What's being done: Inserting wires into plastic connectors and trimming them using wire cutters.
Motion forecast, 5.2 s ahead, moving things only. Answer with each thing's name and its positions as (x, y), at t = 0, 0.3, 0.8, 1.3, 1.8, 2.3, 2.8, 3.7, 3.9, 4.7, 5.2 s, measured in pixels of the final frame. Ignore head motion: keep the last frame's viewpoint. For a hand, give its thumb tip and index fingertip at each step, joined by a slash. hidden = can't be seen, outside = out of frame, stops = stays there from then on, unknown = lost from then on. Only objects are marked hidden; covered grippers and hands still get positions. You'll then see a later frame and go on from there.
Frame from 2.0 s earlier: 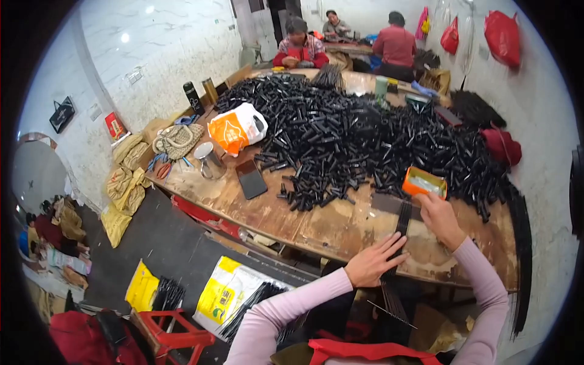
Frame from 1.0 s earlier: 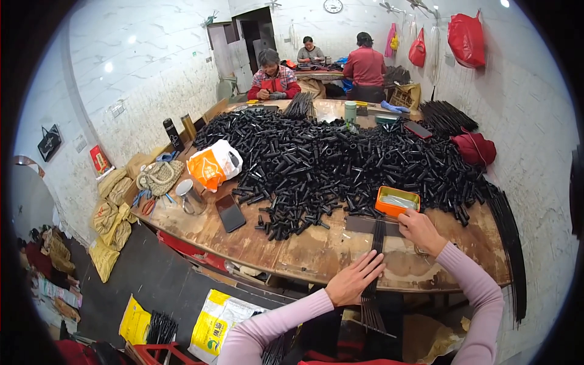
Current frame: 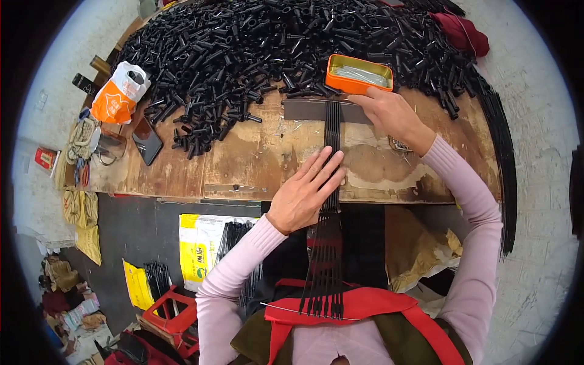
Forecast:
bundle of thin black ribs: (329, 201) (328, 202) (328, 202) (329, 200) (331, 199) (331, 199) (331, 198) (331, 196) (329, 178) (373, 167) (392, 210)
thin silver wire: hidden hidden hidden hidden (337, 96) (328, 98) (324, 99) (329, 97) hidden hidden hidden
right hand: (368, 109)/(354, 97) (363, 108)/(348, 95) (361, 107)/(347, 95) (357, 102)/(349, 94) (351, 98)/(347, 93) (353, 98)/(348, 94) (354, 99)/(348, 95) (362, 101)/(358, 85) (359, 222)/(338, 180) (509, 67)/(492, 15) (455, 98)/(406, 120)

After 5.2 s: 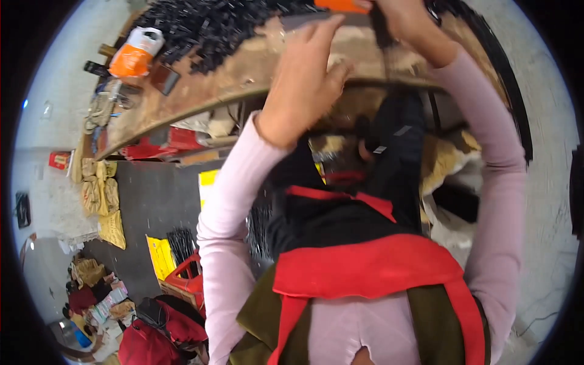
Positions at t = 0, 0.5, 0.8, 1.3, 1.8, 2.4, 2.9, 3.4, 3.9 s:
bundle of thin black ribs: (381, 32) (353, 98) (360, 87) (357, 88) (354, 87) (338, 111) (332, 109) (334, 107) (328, 102)
left hand: (353, 60)/(347, 18) (348, 163)/(352, 145) (331, 174)/(333, 164) (335, 167)/(331, 164) (330, 174)/(334, 155) (326, 179)/(330, 163) (309, 71)/(323, 70) (355, 55)/(379, 71) (288, 23)/(312, 22)
right hand: outside (353, 104)/(342, 116) (366, 69)/(351, 78) (373, 58)/(354, 65) (357, 65)/(342, 76) (343, 111)/(331, 119) (326, 105)/(320, 104) (329, 108)/(321, 107) (357, 89)/(320, 101)

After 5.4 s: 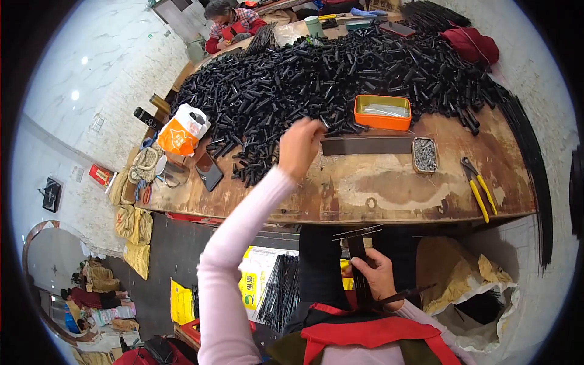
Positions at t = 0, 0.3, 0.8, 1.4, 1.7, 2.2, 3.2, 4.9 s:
bundle of thin black ribs: (363, 287) (366, 281) (362, 292) (350, 319) stops
thin silver wire: (358, 230) (358, 225) (361, 232) (348, 251) (352, 249) stops
black plastic tube connector: hidden hidden (301, 142) (296, 249) (301, 252) (301, 258) (299, 256) (305, 256)
small black plastic cap: hidden hidden hidden (312, 236) (316, 243) (321, 245) (324, 245) (330, 246)
left hand: (318, 137)/(323, 132) (312, 116)/(317, 108) (304, 167)/(306, 156) (309, 237)/(311, 235) (314, 244)/(317, 241) (317, 250)/(324, 246) (320, 250)/(324, 233) (326, 252)/(330, 244)
right hand: (355, 260)/(351, 257) (356, 254)/(353, 252) (356, 264)/(352, 258) (340, 283)/(338, 278) (342, 282)/(340, 276) stops

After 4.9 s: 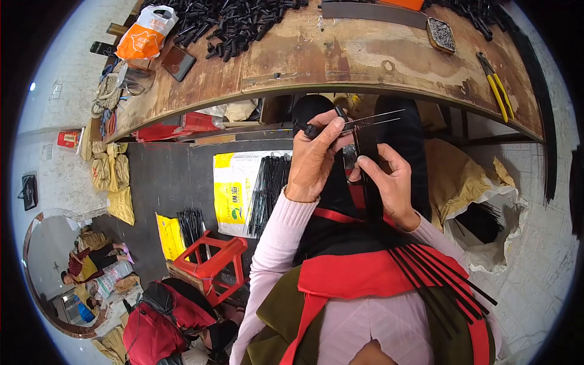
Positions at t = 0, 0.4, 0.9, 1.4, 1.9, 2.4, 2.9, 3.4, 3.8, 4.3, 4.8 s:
thin silver wire: (374, 116) (372, 114) (371, 115) (362, 119) (362, 120) (364, 119) (371, 123) (368, 126) (368, 127) (369, 124) (369, 121)
black plastic tube connector: (308, 130) (308, 129) (301, 141) (303, 141) (310, 143) (314, 144) (349, 103) (343, 97) (343, 100) (346, 97) (346, 103)
left hand: (337, 122)/(339, 114) (336, 123)/(340, 115) (337, 129)/(330, 121) (341, 133)/(336, 113) (334, 136)/(343, 123) (333, 126)/(346, 111) (344, 110)/(359, 96) (352, 112)/(345, 91) (350, 113)/(344, 98) (350, 111)/(350, 96) (345, 121)/(337, 102)

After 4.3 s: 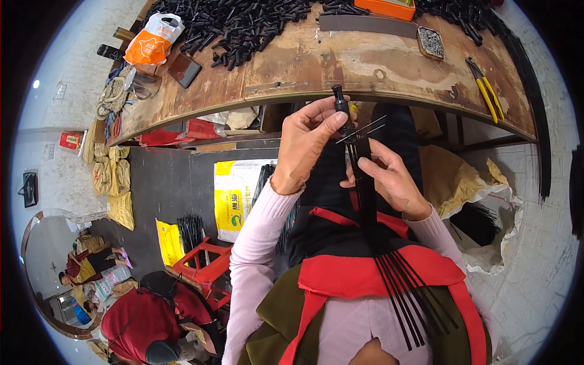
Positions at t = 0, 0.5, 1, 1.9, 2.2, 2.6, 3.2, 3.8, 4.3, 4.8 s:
bundle of thin black ribs: (369, 221) (369, 218) (368, 216) (348, 173) (340, 173) (333, 165) (328, 157) (328, 157) (329, 157) (336, 162)
thin silver wire: (361, 129) (362, 126) (362, 125) (357, 127) (349, 123) (340, 111) (334, 104) (338, 116) (340, 107) (358, 123)
black plastic tube connector: (340, 103) (340, 109) (337, 111) (317, 105) (313, 106) (307, 99) (308, 87) (316, 89) (317, 86) (340, 96)
left hand: (343, 116)/(344, 102) (339, 125)/(332, 108) (339, 138)/(328, 128) (332, 148)/(329, 123) (323, 136)/(321, 114) (318, 126)/(319, 107) (304, 113)/(311, 103) (340, 132)/(323, 120) (342, 127)/(331, 115) (360, 139)/(350, 122)
right hand: (361, 160)/(347, 145) (361, 155)/(348, 141) (358, 158)/(344, 145) (349, 154)/(341, 137) (343, 156)/(338, 142) (338, 146)/(331, 136) (337, 143)/(332, 133) (340, 143)/(341, 132) (347, 136)/(346, 132) (348, 102)/(323, 72)

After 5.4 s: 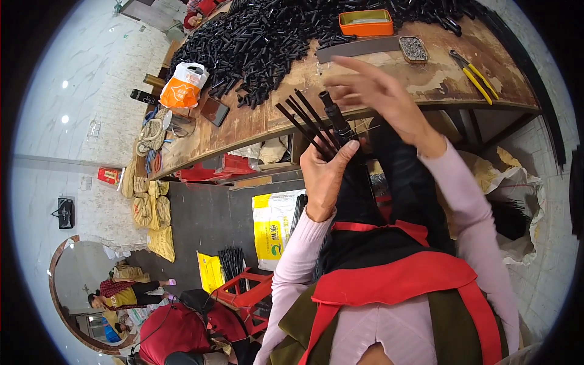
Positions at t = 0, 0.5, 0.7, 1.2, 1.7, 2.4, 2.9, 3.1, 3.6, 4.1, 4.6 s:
thin silver wire: (358, 133) (350, 135) (343, 129) (342, 128) (338, 131) (337, 131) (348, 129) (348, 128) (349, 125) (350, 134) (346, 135)
black plastic tube connector: (333, 112) (332, 112) (327, 111) (324, 111) (320, 111) (315, 117) (322, 118) (333, 105) (326, 111) (326, 119) (321, 121)
left hand: (356, 144)/(349, 136) (350, 142)/(344, 133) (346, 142)/(343, 133) (345, 140)/(341, 132) (342, 143)/(337, 131) (345, 141)/(338, 136) (355, 141)/(351, 136) (359, 134)/(357, 130) (354, 138)/(354, 133) (357, 145)/(358, 138) (352, 147)/(352, 138)
right hand: (349, 114)/(333, 85) (353, 158)/(357, 152) (350, 155)/(351, 146) (351, 152)/(352, 150) (347, 155)/(349, 150) (347, 156)/(347, 149) (355, 158)/(357, 154) (361, 147)/(364, 145) (357, 147)/(357, 140) (354, 157)/(353, 150) (354, 154)/(348, 149)

